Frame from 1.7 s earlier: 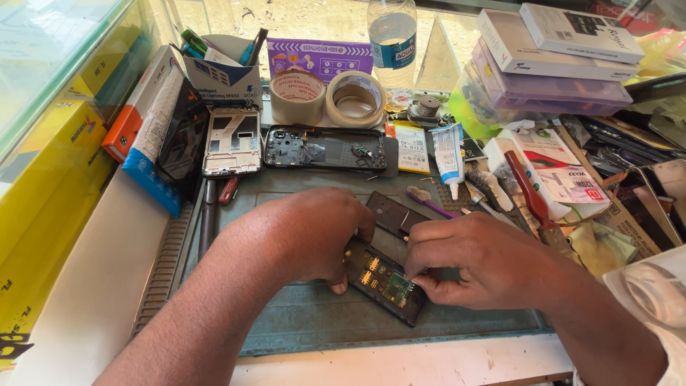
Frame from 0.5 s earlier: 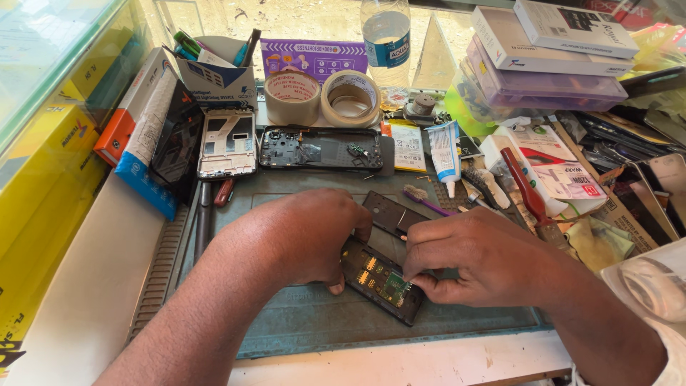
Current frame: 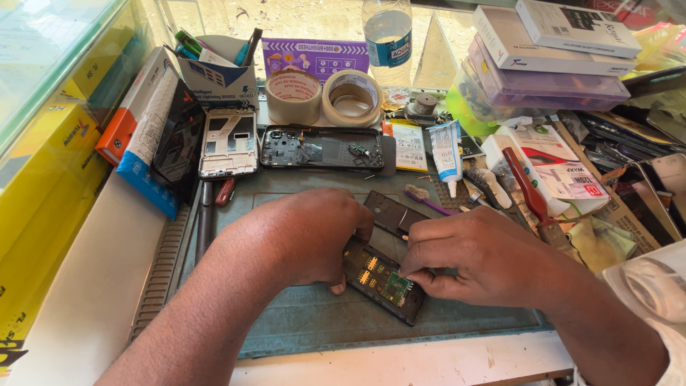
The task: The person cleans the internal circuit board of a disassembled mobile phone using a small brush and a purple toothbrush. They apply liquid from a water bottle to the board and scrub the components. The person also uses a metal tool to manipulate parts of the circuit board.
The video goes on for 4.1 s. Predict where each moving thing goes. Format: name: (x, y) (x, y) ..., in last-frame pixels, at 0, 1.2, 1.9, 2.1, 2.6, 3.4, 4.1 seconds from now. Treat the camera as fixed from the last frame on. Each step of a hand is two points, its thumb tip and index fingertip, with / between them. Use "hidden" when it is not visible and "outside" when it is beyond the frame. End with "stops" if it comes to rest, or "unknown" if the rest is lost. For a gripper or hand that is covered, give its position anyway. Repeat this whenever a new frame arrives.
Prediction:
right hand: (422, 286)/(416, 274) (419, 290)/(414, 282) (422, 299)/(417, 293) stops

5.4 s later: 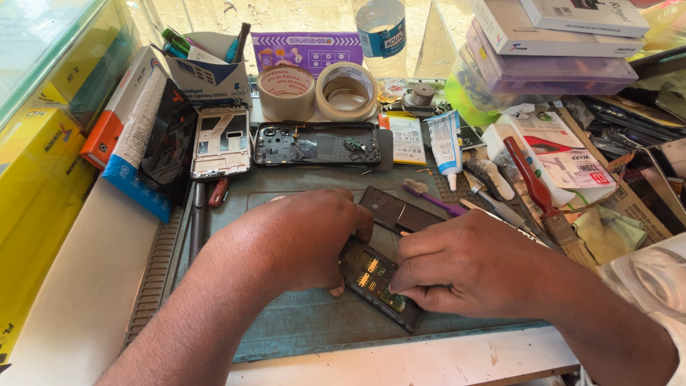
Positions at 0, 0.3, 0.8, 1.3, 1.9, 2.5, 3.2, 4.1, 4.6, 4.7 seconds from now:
right hand: (415, 299)/(411, 291) (416, 298)/(413, 289) (418, 300)/(416, 291) (417, 301)/(415, 292) (423, 294)/(419, 282) (429, 294)/(425, 283) stops

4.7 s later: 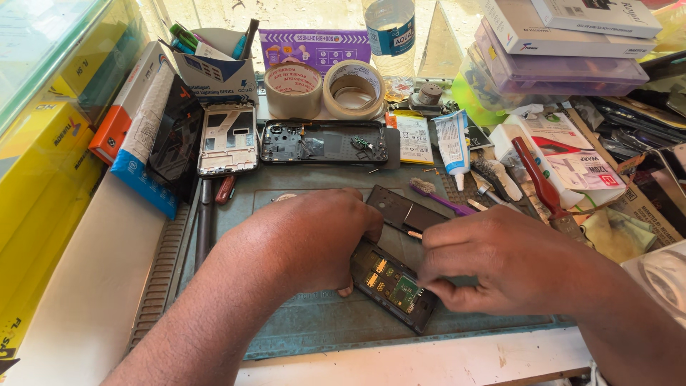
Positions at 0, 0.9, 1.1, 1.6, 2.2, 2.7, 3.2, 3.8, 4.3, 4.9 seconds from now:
black phone body with exposed green circuit board: (393, 285) (394, 286) (394, 286) (393, 285) (383, 278) stops
left hand: (334, 289)/(370, 240) (343, 299)/(359, 256) (342, 298)/(357, 257) (340, 297)/(359, 254) (335, 310)/(341, 248) (338, 309)/(344, 250) (339, 307)/(348, 249) (338, 303)/(350, 257) (343, 309)/(355, 256) (343, 309)/(356, 254)
right hand: (439, 293)/(434, 283) (443, 293)/(435, 285) (442, 293)/(437, 284) (438, 293)/(431, 287) (421, 284)/(419, 273) (419, 283)/(421, 267) (421, 283)/(424, 268) (423, 286)/(425, 272) (427, 292)/(426, 278) (429, 292)/(429, 279)

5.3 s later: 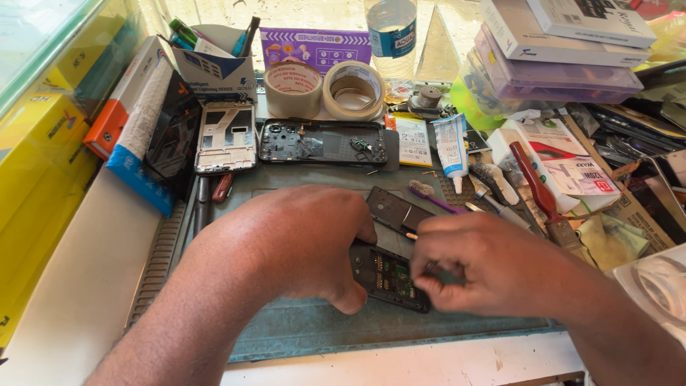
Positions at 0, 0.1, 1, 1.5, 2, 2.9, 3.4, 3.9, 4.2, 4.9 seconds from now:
left hand: (348, 308)/(359, 246) (344, 309)/(357, 249) (339, 312)/(354, 259) (339, 311)/(357, 255) (347, 312)/(360, 251) (341, 319)/(351, 255) stops
right hand: (428, 290)/(428, 275) (429, 290)/(429, 275) (427, 286)/(432, 273) (429, 290)/(436, 277) (426, 291)/(432, 283) (428, 299)/(432, 289) (429, 305)/(432, 292) (426, 302)/(431, 291) (427, 303)/(428, 291) (427, 299)/(433, 289)

